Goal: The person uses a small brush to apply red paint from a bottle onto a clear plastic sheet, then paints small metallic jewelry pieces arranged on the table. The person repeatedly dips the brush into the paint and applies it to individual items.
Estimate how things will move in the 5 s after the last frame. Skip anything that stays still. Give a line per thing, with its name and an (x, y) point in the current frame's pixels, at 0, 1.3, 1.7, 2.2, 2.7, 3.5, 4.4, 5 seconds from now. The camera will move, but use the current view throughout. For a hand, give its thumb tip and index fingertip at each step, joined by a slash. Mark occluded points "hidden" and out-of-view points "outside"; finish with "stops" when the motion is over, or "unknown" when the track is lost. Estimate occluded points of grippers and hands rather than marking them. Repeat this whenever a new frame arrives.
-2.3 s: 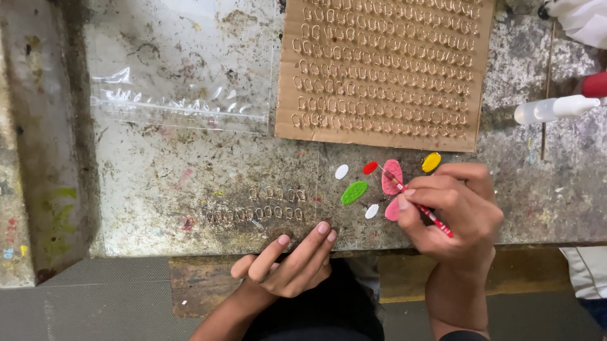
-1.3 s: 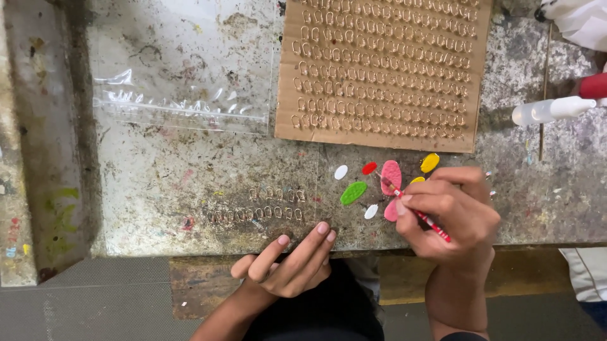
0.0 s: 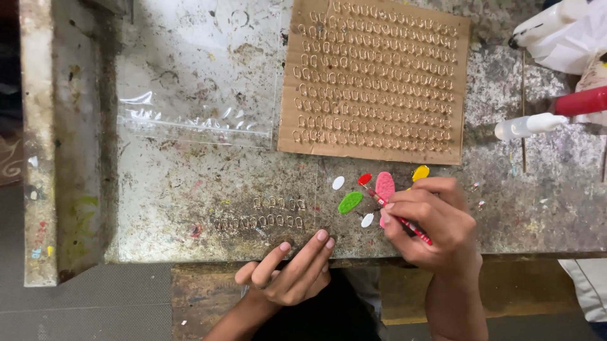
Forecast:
small red paintbrush: (399, 217) (408, 211) (404, 215) (408, 211) (408, 212) (403, 217) (406, 219) (486, 238)
left hand: (318, 266)/(331, 240) (318, 267)/(334, 242) (318, 269)/(335, 242) (320, 268)/(334, 242) (319, 269)/(334, 242) (319, 266)/(335, 242) (318, 268)/(335, 242) (330, 271)/(337, 242)
right hand: (387, 206)/(395, 211) (388, 204)/(396, 211) (388, 208)/(397, 212) (390, 206)/(400, 213) (388, 206)/(398, 209) (388, 208)/(396, 213) (396, 210)/(400, 217) (479, 246)/(472, 219)

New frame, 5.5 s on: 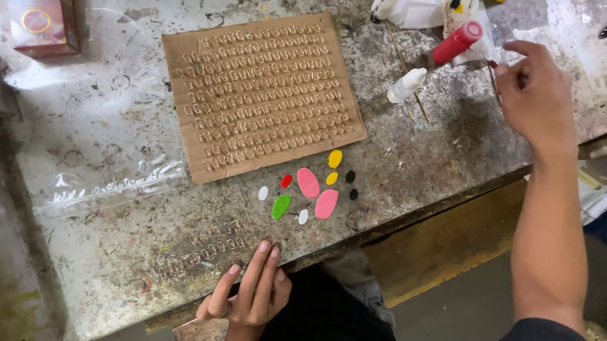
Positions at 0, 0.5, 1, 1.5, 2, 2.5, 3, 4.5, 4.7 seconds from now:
small red paintbrush: (497, 69) (495, 113) (491, 124) (487, 136) (491, 150) (447, 212) (398, 243) (407, 240) (406, 238)
paint-stained white tissue: (469, 23) (496, 76) (494, 101) (499, 112) (495, 115) stops
left hand: (276, 272)/(276, 248) (277, 269)/(278, 247) (279, 270)/(275, 248) (278, 271)/(277, 250) (278, 275)/(275, 249) (264, 283)/(274, 257) (256, 290)/(248, 284) (230, 316)/(230, 311) (173, 310)/(164, 312)
right hand: (504, 69)/(506, 49) (503, 118)/(491, 106) (493, 130)/(471, 120) (496, 137)/(494, 120) (498, 154)/(509, 142) (461, 199)/(456, 191) (392, 238)/(404, 232) (400, 233)/(410, 232) (401, 231)/(408, 231)

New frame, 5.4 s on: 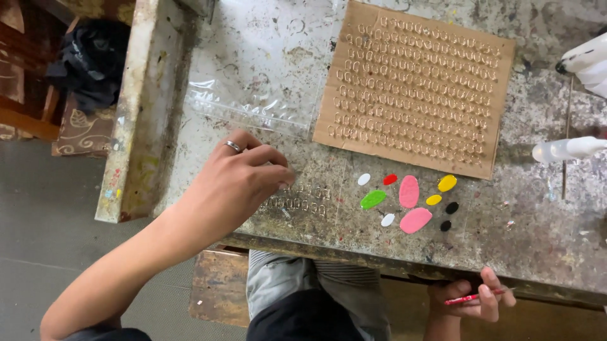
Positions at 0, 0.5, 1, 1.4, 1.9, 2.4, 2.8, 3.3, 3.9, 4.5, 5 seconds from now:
small red paintbrush: (472, 297) (515, 325) (508, 253) (494, 246) (433, 282) (382, 273) (374, 271) (370, 270) stops
small metal jewelry piece: (287, 211) (287, 230) (329, 270) (329, 252) stops
left hand: (283, 185)/(292, 183) (284, 232)/(290, 222) (328, 263)/(328, 263) (325, 250)/(326, 248) (322, 245)/(322, 245) (313, 245)/(322, 244) (313, 244)/(322, 241) stops
right hand: (470, 284)/(483, 291) (511, 304)/(505, 292) (482, 240)/(484, 240) (471, 231)/(471, 232) (408, 273)/(411, 269) (347, 258)/(355, 259) (342, 255)/(349, 257) stops

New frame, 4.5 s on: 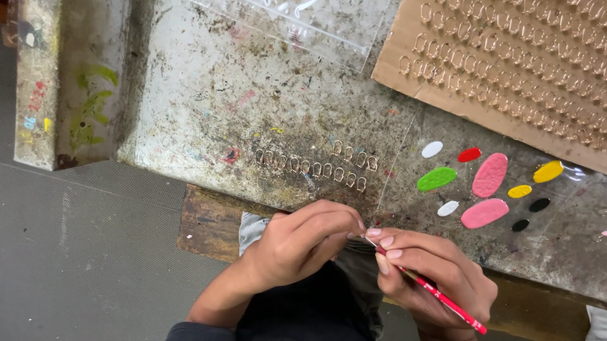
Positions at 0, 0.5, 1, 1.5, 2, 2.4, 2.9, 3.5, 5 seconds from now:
small red paintbrush: (422, 282) (422, 283) (436, 289) (601, 281) (595, 272) outside (439, 289) (422, 282) (419, 280)
right hand: (379, 251)/(390, 255) (379, 252)/(390, 255) (396, 268)/(410, 267) (561, 240)/(571, 250) (559, 234)/(561, 246) (569, 261)/(587, 272) (398, 260)/(411, 264) (387, 253)/(396, 256) (385, 254)/(396, 253)

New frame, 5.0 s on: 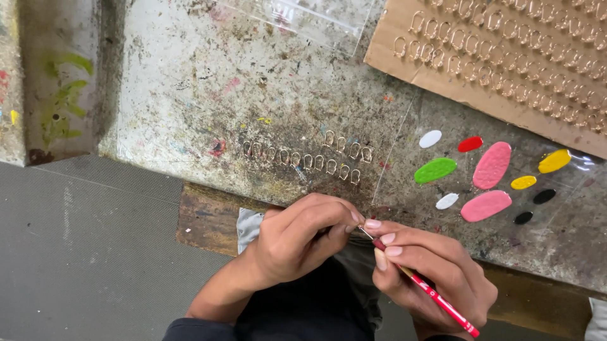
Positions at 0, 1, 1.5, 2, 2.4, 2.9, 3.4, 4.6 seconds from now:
small red paintbrush: (415, 278) (416, 278) (421, 281) (416, 278) (416, 277) (419, 279) (501, 310) outside
small metal jewelry piece: (359, 226) (361, 226) (361, 227) (361, 227) (360, 227) (360, 227) (360, 226) (346, 227)
left hand: (348, 225)/(348, 215) (346, 225)/(349, 215) (347, 225)/(348, 215) (346, 225)/(348, 214) (347, 224)/(348, 215) (346, 226)/(348, 215) (346, 224)/(344, 220) (344, 220)/(337, 225)
right hand: (380, 251)/(392, 250) (381, 251)/(394, 250) (384, 254)/(397, 252) (381, 253)/(395, 251) (380, 254)/(394, 250) (383, 254)/(397, 253) (487, 275)/(504, 287) outside

